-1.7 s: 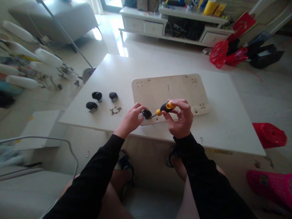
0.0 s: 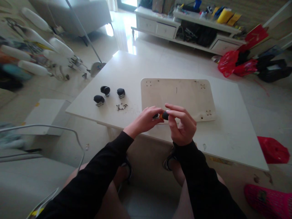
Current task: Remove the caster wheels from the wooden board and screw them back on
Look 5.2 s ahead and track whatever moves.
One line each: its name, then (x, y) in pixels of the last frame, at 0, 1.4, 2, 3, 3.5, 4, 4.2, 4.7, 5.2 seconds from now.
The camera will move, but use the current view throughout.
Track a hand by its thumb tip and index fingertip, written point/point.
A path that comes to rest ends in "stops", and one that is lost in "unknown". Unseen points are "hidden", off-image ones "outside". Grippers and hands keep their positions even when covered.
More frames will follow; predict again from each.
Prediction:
yellow and black screwdriver: (165, 115) (165, 113) (167, 110) (169, 110) (174, 108) (180, 104) (181, 104) (178, 103) (174, 103)
small dark screw: hidden hidden hidden hidden hidden hidden (131, 107) (143, 111) (145, 114)
left hand: (164, 119)/(165, 116) (163, 117)/(166, 106) (160, 118)/(162, 105) (145, 109)/(148, 104) (122, 109)/(123, 109) (127, 109)/(128, 110) (131, 107)/(131, 108) (142, 111)/(144, 108) (145, 114)/(148, 107)
right hand: (169, 117)/(167, 112) (171, 113)/(169, 111) (166, 115)/(170, 104) (168, 112)/(178, 103) (177, 107)/(193, 99) (185, 102)/(199, 97) (188, 101)/(201, 95) (184, 100)/(197, 95) (181, 100)/(194, 95)

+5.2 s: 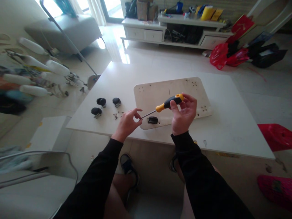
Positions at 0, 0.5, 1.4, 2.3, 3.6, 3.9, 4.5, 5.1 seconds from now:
yellow and black screwdriver: (164, 106) (163, 107) (164, 107) (150, 120) (148, 120) (146, 121) (145, 121) (143, 119)
left hand: (140, 119)/(143, 112) (140, 119)/(143, 113) (143, 118)/(144, 111) (141, 122)/(154, 115) (140, 120)/(149, 114) (141, 119)/(148, 116) (146, 124)/(151, 120) (149, 123)/(153, 114)
right hand: (170, 102)/(181, 95) (167, 102)/(181, 96) (166, 106)/(181, 94) (151, 121)/(159, 108) (150, 123)/(151, 113) (149, 124)/(150, 115) (150, 121)/(151, 119) (147, 120)/(146, 117)

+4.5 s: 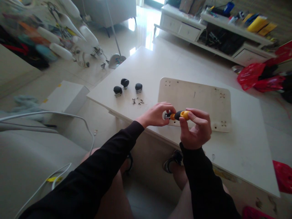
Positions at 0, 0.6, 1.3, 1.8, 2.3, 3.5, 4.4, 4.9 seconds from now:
yellow and black screwdriver: (177, 116) (176, 113) (176, 115) (176, 116) (178, 117) (190, 117) (188, 133) (193, 126)
light wooden board: (194, 103) (194, 103) (194, 103) (194, 103) (194, 103) (194, 103) (195, 107) (182, 103)
black caster wheel: (168, 115) (168, 115) (169, 115) (168, 115) (171, 115) (171, 115) (171, 119) (172, 121)
left hand: (168, 119)/(174, 117) (172, 119)/(180, 112) (174, 119)/(181, 109) (172, 119)/(181, 106) (157, 102)/(162, 92) (160, 112)/(156, 108) (162, 113)/(157, 112) (160, 120)/(158, 116)
right hand: (180, 118)/(186, 115) (177, 116)/(182, 112) (185, 116)/(184, 110) (183, 117)/(186, 116) (179, 119)/(186, 117) (205, 108)/(214, 106) (194, 122)/(196, 124) (206, 115)/(203, 117)

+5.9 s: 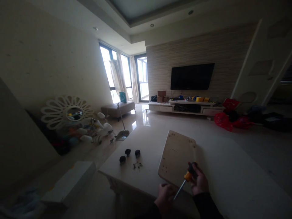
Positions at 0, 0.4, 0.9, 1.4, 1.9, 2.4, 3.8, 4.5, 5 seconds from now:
yellow and black screwdriver: (187, 177) (184, 175) (185, 174) (191, 174) (188, 170) (184, 164) (180, 162) stops
small dark screw: hidden hidden hidden hidden (153, 170) (160, 171) (161, 168) (160, 169) (159, 163)
right hand: (192, 164)/(193, 163) (188, 164)/(190, 162) (189, 162)/(192, 162) (196, 161)/(198, 161) (195, 159)/(198, 160) (194, 160)/(195, 162) (189, 155)/(194, 160) (185, 154)/(192, 161) (187, 153)/(192, 161)

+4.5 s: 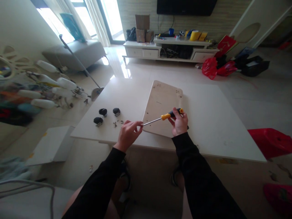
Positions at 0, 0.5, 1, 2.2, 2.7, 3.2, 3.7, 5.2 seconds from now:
yellow and black screwdriver: (165, 117) (165, 115) (165, 114) (165, 115) (169, 113) (175, 114) (175, 114) (171, 114)
black caster wheel: (98, 121) (98, 121) (100, 124) (103, 125) (120, 112) (149, 118) (151, 120) (152, 120)
small dark screw: (142, 125) (141, 120) (141, 119) (141, 119) (147, 118) (155, 123) (157, 124) hidden
left hand: (141, 127)/(143, 125) (101, 122)/(98, 120) (104, 130)/(103, 128) (109, 125)/(102, 124) (124, 116)/(119, 111) (147, 123)/(149, 114) (145, 123)/(149, 115) (145, 124)/(149, 118)
right hand: (173, 106)/(178, 113) (175, 105)/(179, 112) (174, 105)/(178, 112) (174, 106)/(178, 112) (179, 104)/(183, 111) (184, 104)/(189, 109) (183, 105)/(188, 109) (175, 107)/(182, 107)

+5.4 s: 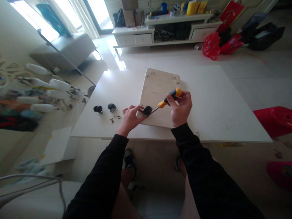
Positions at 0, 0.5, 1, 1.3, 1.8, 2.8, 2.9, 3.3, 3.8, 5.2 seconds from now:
yellow and black screwdriver: (164, 103) (164, 103) (164, 103) (163, 103) (162, 104) (158, 105) (158, 106) (151, 108) (146, 110) (147, 110)
right hand: (167, 94)/(176, 93) (167, 94)/(175, 93) (165, 95)/(174, 94) (164, 96)/(172, 93) (163, 96)/(172, 94) (160, 100)/(172, 95) (159, 101)/(171, 96) (152, 107)/(163, 93) (153, 108)/(157, 99) (157, 107)/(159, 98)

